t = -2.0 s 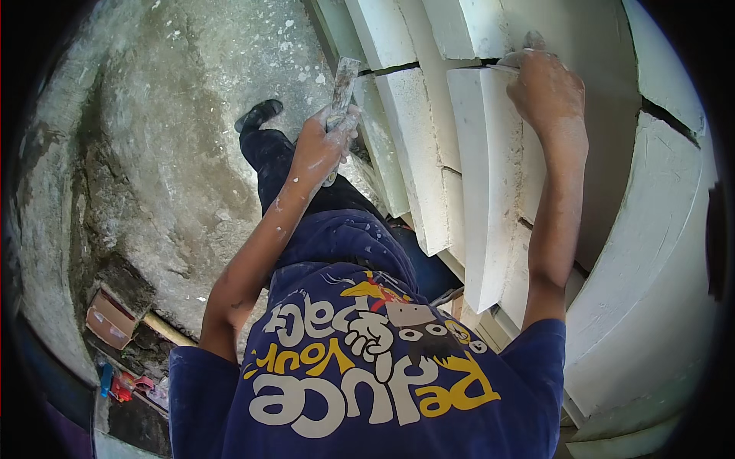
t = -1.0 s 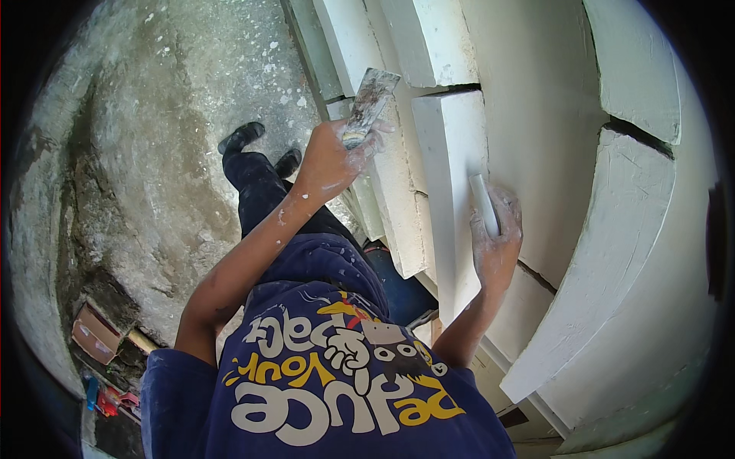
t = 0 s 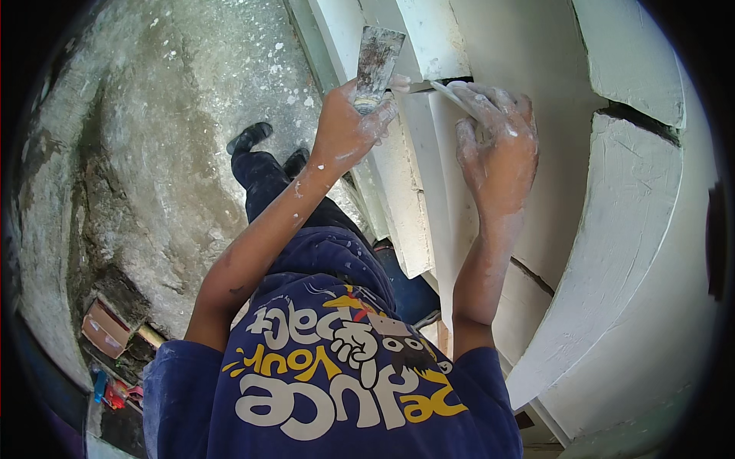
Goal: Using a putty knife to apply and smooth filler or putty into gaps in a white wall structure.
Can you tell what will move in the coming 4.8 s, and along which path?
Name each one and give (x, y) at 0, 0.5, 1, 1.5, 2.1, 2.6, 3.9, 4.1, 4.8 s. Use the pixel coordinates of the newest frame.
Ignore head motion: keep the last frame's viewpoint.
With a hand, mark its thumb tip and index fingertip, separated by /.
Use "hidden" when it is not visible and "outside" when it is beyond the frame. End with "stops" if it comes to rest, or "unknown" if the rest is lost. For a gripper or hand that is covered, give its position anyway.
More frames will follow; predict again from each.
metal putty knife: (371, 83) (389, 87) (410, 81) (460, 51) (466, 66) (464, 61) (465, 92) (460, 90) (457, 129)
folded sandpaper sheet: (454, 98) (445, 89) (458, 85) (484, 66) (476, 83) (469, 83) (468, 110) (467, 108) (449, 146)
left hand: (388, 107)/(400, 86) (400, 114)/(410, 92) (420, 108)/(419, 82) (464, 81)/(442, 60) (449, 89)/(437, 69) (453, 88)/(440, 66) (449, 109)/(435, 94) (444, 109)/(437, 90) (422, 143)/(423, 120)
right hand: (475, 124)/(464, 91) (480, 103)/(455, 83) (484, 97)/(455, 70) (497, 79)/(491, 49) (499, 90)/(491, 71) (493, 101)/(486, 88) (482, 119)/(472, 96) (484, 123)/(475, 94) (457, 166)/(460, 142)

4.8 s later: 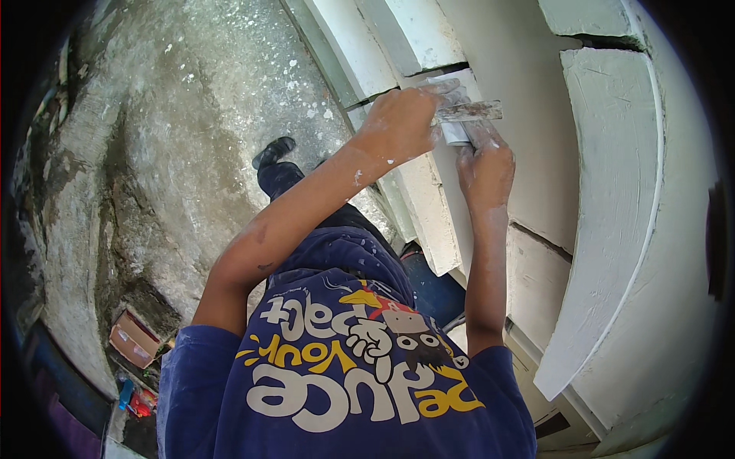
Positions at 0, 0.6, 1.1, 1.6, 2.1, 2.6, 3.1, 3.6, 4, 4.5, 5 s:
metal putty knife: (462, 112) (472, 215) (477, 196) (469, 203) (476, 272) (472, 317) (420, 179) (366, 124) (410, 144) (350, 82) (382, 33)
folded sandpaper sheet: (457, 131) (505, 189) (502, 259) (514, 299) (511, 326) (493, 341) (404, 217) (363, 166) (403, 185) (369, 126) (384, 96)
left hand: (431, 129)/(429, 109) (429, 206)/(447, 183) (463, 212)/(495, 188) (471, 203)/(498, 189) (474, 277)/(498, 263) (459, 312)/(470, 317) (437, 206)/(445, 184) (388, 152)/(393, 139) (432, 173)/(429, 158) (387, 103)/(382, 79) (417, 66)/(416, 53)
right hand: (468, 149)/(467, 126) (498, 211)/(512, 188) (493, 264)/(508, 247) (501, 295)/(501, 293) (502, 321)/(495, 322) (478, 333)/(475, 334) (402, 228)/(439, 216) (454, 213)/(484, 201) (493, 310)/(502, 317) (474, 261)/(498, 265) (386, 177)/(430, 171)

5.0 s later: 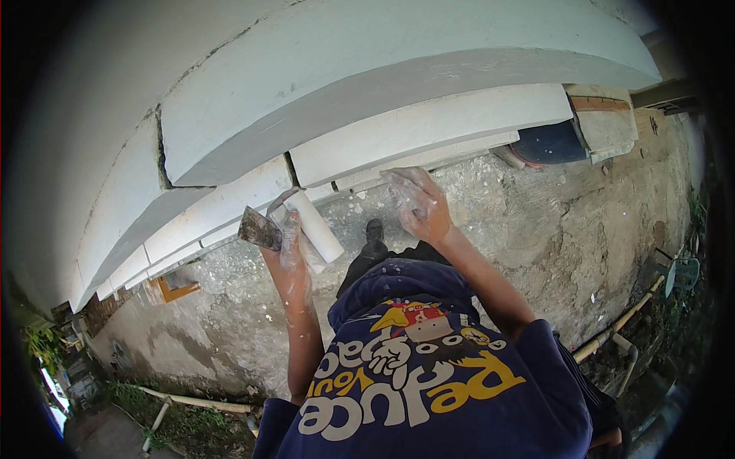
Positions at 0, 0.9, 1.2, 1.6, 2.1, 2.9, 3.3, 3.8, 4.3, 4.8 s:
metal putty knife: (268, 234) (331, 179) (296, 178) (295, 178) (294, 179) (297, 177) (299, 174) (299, 176) (272, 191) (254, 193)
folded sandpaper sheet: (314, 228) (350, 197) (401, 141) (393, 142) (391, 146) (423, 135) (406, 137) (338, 169) (411, 136) (422, 137)
left hand: (288, 211)/(282, 200) (342, 191)/(345, 192) (309, 176)/(323, 171) (309, 167)/(320, 167) (309, 169)/(321, 167) (312, 168)/(313, 174) (315, 168)/(318, 176) (315, 173)/(318, 175) (283, 188)/(270, 160) (268, 176)/(268, 177)
right hand: (388, 212)/(386, 176) (336, 221)/(333, 169) (381, 150)/(399, 121) (375, 145)/(395, 121) (374, 150)/(393, 128) (391, 140)/(408, 114) (382, 139)/(410, 116) (336, 183)/(343, 150) (402, 142)/(417, 115) (409, 135)/(430, 109)

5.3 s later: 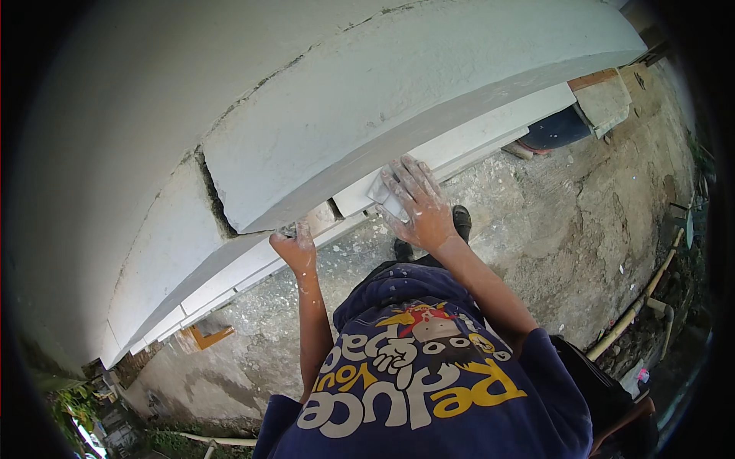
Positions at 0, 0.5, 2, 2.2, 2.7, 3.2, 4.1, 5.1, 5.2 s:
folded sandpaper sheet: (388, 195) (467, 142) (443, 158) (423, 168) (421, 171) (457, 137) (419, 180) (403, 192) (464, 153)
right hand: (390, 201)/(390, 170) (437, 149)/(448, 132) (462, 171)/(442, 141) (434, 182)/(423, 153) (436, 178)/(419, 158) (460, 151)/(457, 126) (436, 176)/(432, 164) (411, 190)/(409, 172) (451, 163)/(457, 143)

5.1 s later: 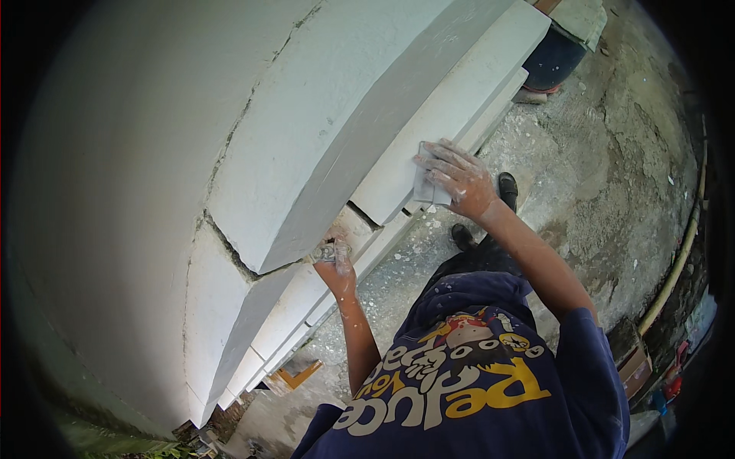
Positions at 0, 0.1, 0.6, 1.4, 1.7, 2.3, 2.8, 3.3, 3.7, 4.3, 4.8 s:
metal putty knife: (325, 252) (329, 251) (330, 255) (331, 258) (332, 261) (333, 256) (335, 254) (344, 251) (343, 243) (401, 239) (471, 173)
folded sandpaper sheet: (431, 181) (474, 120) (465, 109) (419, 166) (437, 146) (461, 122) (413, 199) (463, 109) (484, 95) (498, 73) (501, 143)
left hand: (339, 235)/(338, 234) (342, 235)/(341, 233) (345, 238)/(345, 240) (347, 246)/(346, 247) (345, 245)/(345, 246) (354, 243)/(348, 249) (353, 242)/(345, 250) (359, 241)/(352, 239) (361, 239)/(356, 235) (445, 220)/(435, 212) (515, 147)/(494, 132)
right hand: (439, 176)/(428, 159) (467, 136)/(462, 114) (468, 133)/(454, 111) (441, 170)/(429, 147) (449, 170)/(440, 143) (469, 151)/(441, 118) (442, 195)/(412, 171) (458, 140)/(436, 115) (497, 110)/(473, 86) (509, 78)/(490, 58) (499, 146)/(475, 135)

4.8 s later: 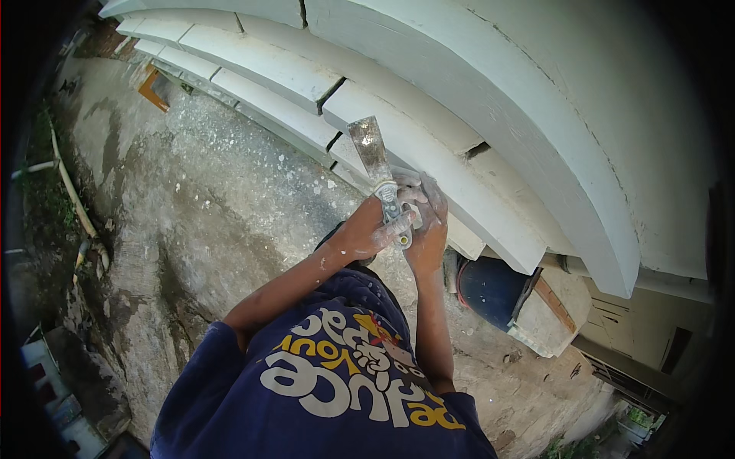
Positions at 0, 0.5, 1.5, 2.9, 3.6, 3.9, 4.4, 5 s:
metal putty knife: (380, 178) (438, 184) (479, 196) (500, 192) (508, 186) (511, 188) (515, 185) (509, 188)
folded sandpaper sheet: (411, 207) (427, 176) (410, 139) (451, 193) (452, 163) (492, 215) (482, 198) (489, 210)
left hand: (411, 216)/(420, 197) (443, 208)/(442, 191) (417, 142)/(391, 113) (461, 194)/(438, 157) (471, 176)/(445, 143) (501, 219)/(479, 186) (494, 205)/(471, 173) (500, 223)/(481, 188)
right hand: (407, 208)/(414, 184) (431, 236)/(437, 202) (493, 218)/(501, 202) (509, 219)/(516, 203) (518, 217)/(516, 200) (520, 216)/(516, 202) (526, 216)/(516, 200) (523, 213)/(519, 194)

